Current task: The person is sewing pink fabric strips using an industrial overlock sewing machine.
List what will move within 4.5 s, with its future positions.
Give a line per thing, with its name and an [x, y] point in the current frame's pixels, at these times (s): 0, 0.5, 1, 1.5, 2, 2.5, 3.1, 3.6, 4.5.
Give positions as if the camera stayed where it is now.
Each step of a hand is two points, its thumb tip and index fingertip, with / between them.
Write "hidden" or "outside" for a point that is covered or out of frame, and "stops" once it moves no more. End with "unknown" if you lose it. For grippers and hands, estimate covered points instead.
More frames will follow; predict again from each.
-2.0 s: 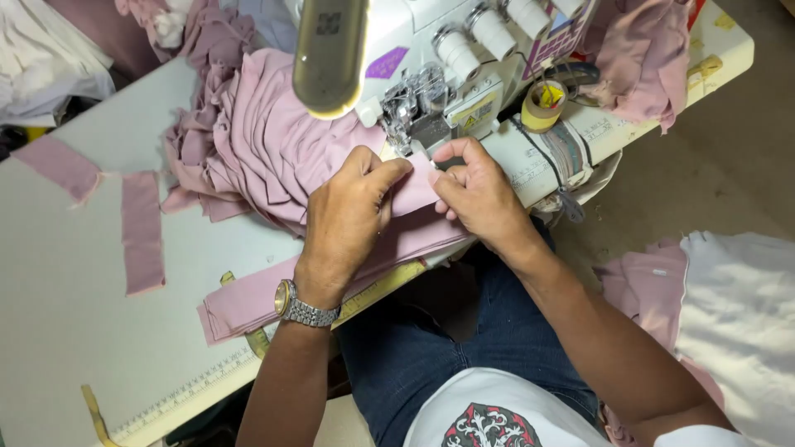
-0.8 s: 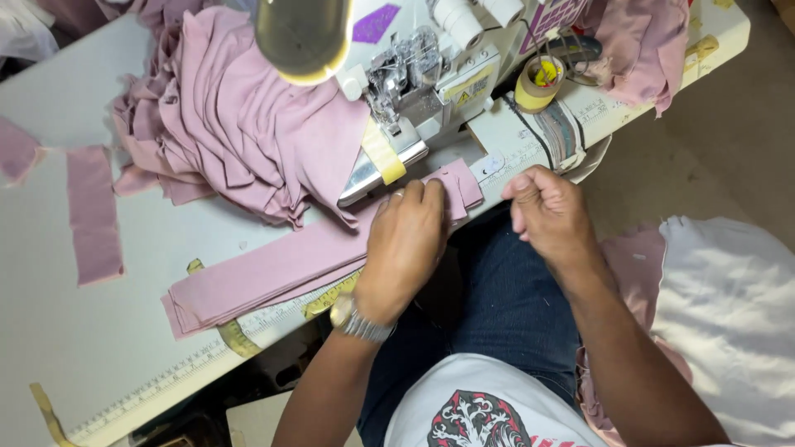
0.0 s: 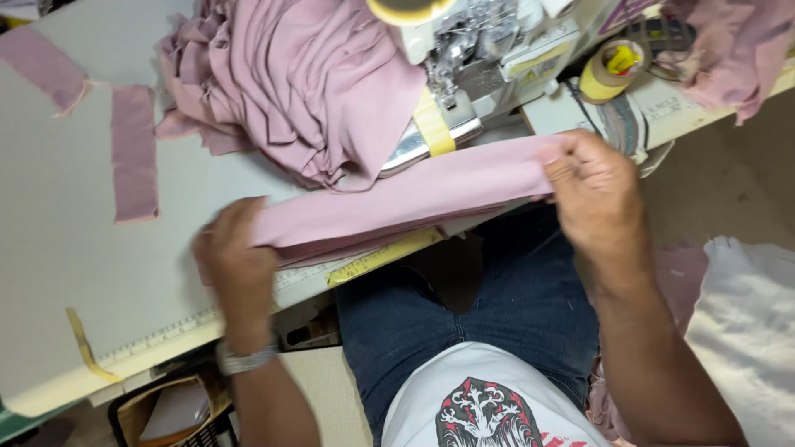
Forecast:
pink fabric strip: [404, 196] [412, 230] [469, 249] [464, 251] [470, 130] [449, 107] [377, 82] stops
pink fabric strip: hidden [346, 218] [346, 218] [346, 218] [346, 218] [346, 218] [346, 218] [348, 218] [414, 203]
left hand: [252, 244]/[264, 205] [357, 263]/[344, 248] [479, 227]/[471, 235] [475, 228]/[462, 202] [442, 110]/[454, 111] [417, 89]/[428, 88] [480, 196]/[489, 173] [480, 184]/[479, 183] [400, 207]/[371, 173]
right hand: [541, 150]/[529, 158] [488, 209]/[478, 205] [485, 230]/[467, 224] [477, 226]/[462, 230] [486, 137]/[486, 107] [472, 118]/[478, 108] [592, 175]/[593, 167] [549, 176]/[540, 178] [447, 197]/[435, 196]

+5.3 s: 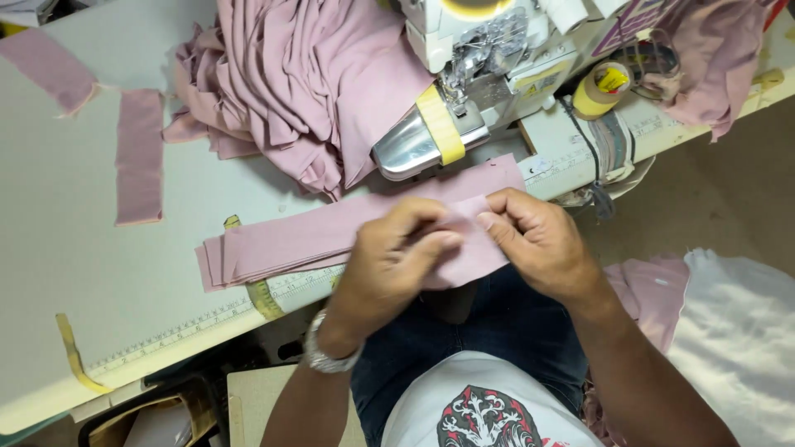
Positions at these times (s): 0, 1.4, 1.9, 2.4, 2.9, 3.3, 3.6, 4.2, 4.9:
pink fabric strip: [465, 246] [460, 157] [457, 135] [399, 74] [392, 100] stops
pink fabric strip: [329, 231] [329, 231] [329, 231] [329, 231] [352, 226] [356, 222] [406, 206] [472, 249] [472, 257]
left hand: [458, 238]/[458, 230] [456, 143]/[459, 138] [442, 109]/[452, 109] [378, 37]/[377, 40] [491, 201]/[485, 190] [483, 215]/[481, 191] [219, 270]/[237, 226] [477, 235]/[487, 226] [482, 234]/[472, 238]
right hand: [482, 214]/[473, 217] [478, 146]/[476, 136] [480, 134]/[486, 117] [485, 140]/[490, 130] [556, 183]/[553, 176] [494, 192]/[489, 196] [561, 158]/[559, 160] [485, 220]/[476, 216] [482, 234]/[469, 235]

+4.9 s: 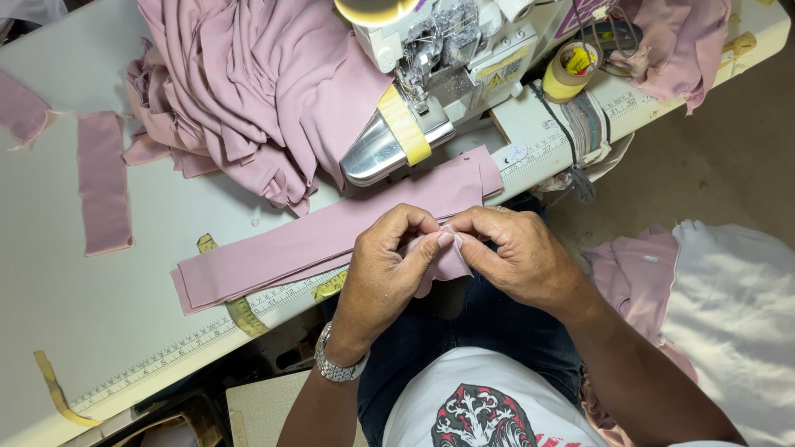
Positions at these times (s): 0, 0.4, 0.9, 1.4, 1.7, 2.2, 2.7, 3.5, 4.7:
pink fabric strip: [445, 258] [451, 250] [432, 136] [412, 119] [355, 67] [340, 100] stops
pink fabric strip: [323, 235] [323, 235] [323, 235] [323, 235] [323, 235] [330, 233] [335, 230] [330, 233] [438, 246]
left hand: [451, 235]/[441, 239] [435, 231]/[425, 212] [412, 119]/[424, 117] [388, 98]/[398, 98] [329, 33]/[333, 43] [464, 202]/[462, 189] [476, 194]/[470, 185] [443, 195]/[445, 189] [422, 243]/[432, 232]
right hand: [452, 233]/[440, 235] [462, 225]/[447, 226] [451, 143]/[450, 118] [440, 124]/[449, 116] [442, 124]/[449, 119] [531, 172]/[530, 167] [516, 181]/[512, 180] [493, 179]/[503, 188] [456, 220]/[446, 214]

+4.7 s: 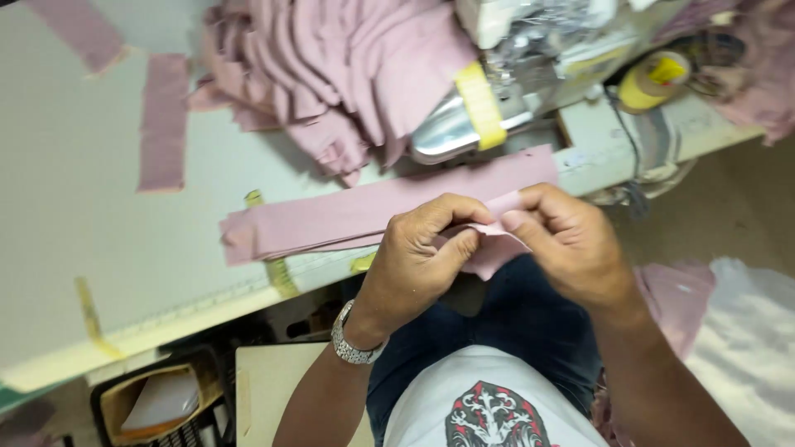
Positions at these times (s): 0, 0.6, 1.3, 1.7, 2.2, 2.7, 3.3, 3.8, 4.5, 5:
pink fabric strip: [494, 238] [505, 239] [542, 125] [547, 104] [553, 90] [473, 78] stops
pink fabric strip: [360, 209] [360, 209] [360, 209] [360, 209] [360, 209] [360, 209] [377, 209] [413, 205] [511, 241] [492, 245]
left hand: [477, 233]/[491, 223] [504, 220]/[488, 221] [499, 109]/[505, 111] [485, 87]/[496, 88] [482, 82]/[488, 82] [448, 90]/[456, 99] [522, 196]/[525, 192] [217, 243]/[220, 212] [523, 215]/[521, 221] [506, 221]/[487, 221]
right hand: [509, 216]/[498, 209] [511, 215]/[493, 220] [522, 129]/[529, 109] [518, 117]/[524, 102] [517, 114]/[524, 100] [605, 170]/[605, 160] [551, 189]/[543, 184] [593, 165]/[590, 169] [521, 215]/[511, 220] [514, 224]/[493, 227]

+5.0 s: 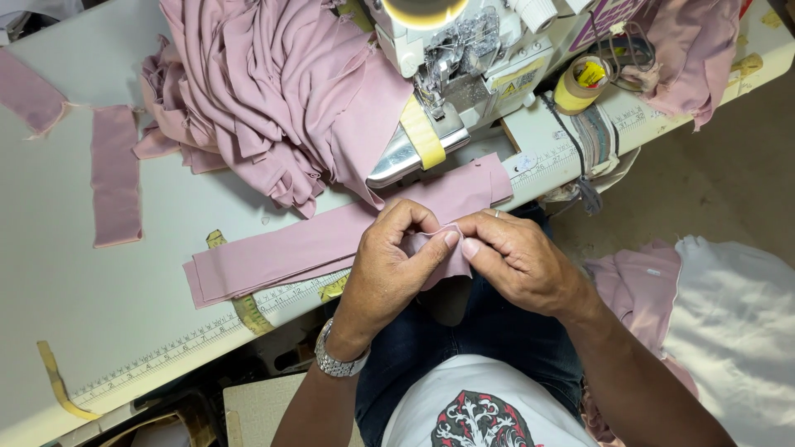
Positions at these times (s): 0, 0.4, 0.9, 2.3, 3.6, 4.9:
pink fabric strip: [443, 258] [454, 201] [443, 135] [360, 115] stops
pink fabric strip: [329, 236] [329, 236] [329, 236] [336, 239] [441, 218] [452, 259]
left hand: [454, 233]/[437, 235] [440, 175]/[442, 163] [420, 118]/[430, 116] [477, 207]/[480, 205] [453, 236]/[431, 205] [455, 229]/[454, 238]
right hand: [461, 235]/[443, 240] [471, 172]/[459, 172] [460, 138]/[462, 115] [527, 188]/[520, 191] [447, 212]/[450, 226] [467, 228]/[456, 230]

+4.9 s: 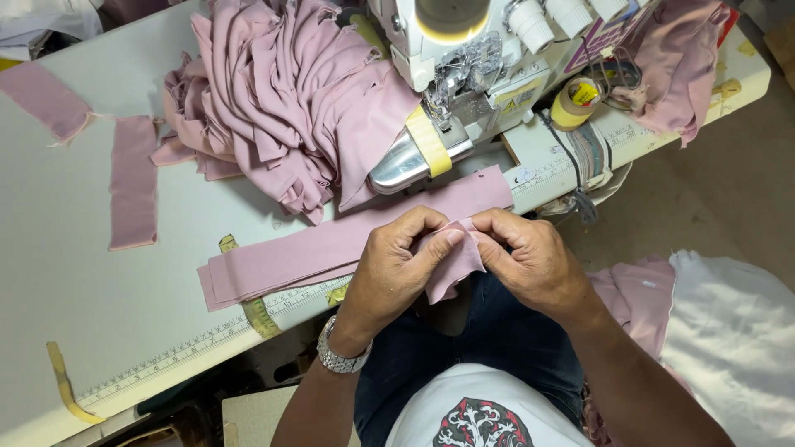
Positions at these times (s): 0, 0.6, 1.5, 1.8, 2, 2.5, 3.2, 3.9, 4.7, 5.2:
pink fabric strip: [455, 261] [453, 261] [441, 155] [424, 141] [388, 101] [380, 119] stops
pink fabric strip: [335, 243] [335, 243] [335, 243] [335, 243] [335, 243] [347, 243] [405, 220] [448, 262] [445, 262] [449, 209]
left hand: [457, 231]/[456, 240] [461, 238]/[445, 247] [429, 133]/[435, 131] [414, 117]/[417, 120] [377, 68]/[376, 77] [472, 220]/[470, 211] [278, 270]/[291, 233] [462, 242]/[459, 228] [457, 235]/[441, 215] [450, 182]/[453, 172]
right hand: [468, 231]/[458, 234] [468, 237]/[452, 244] [461, 158]/[463, 138] [455, 144]/[461, 137] [455, 141]/[462, 136] [530, 190]/[530, 186] [517, 178]/[509, 190] [456, 229]/[451, 235] [457, 239]/[445, 248] [472, 176]/[463, 169]

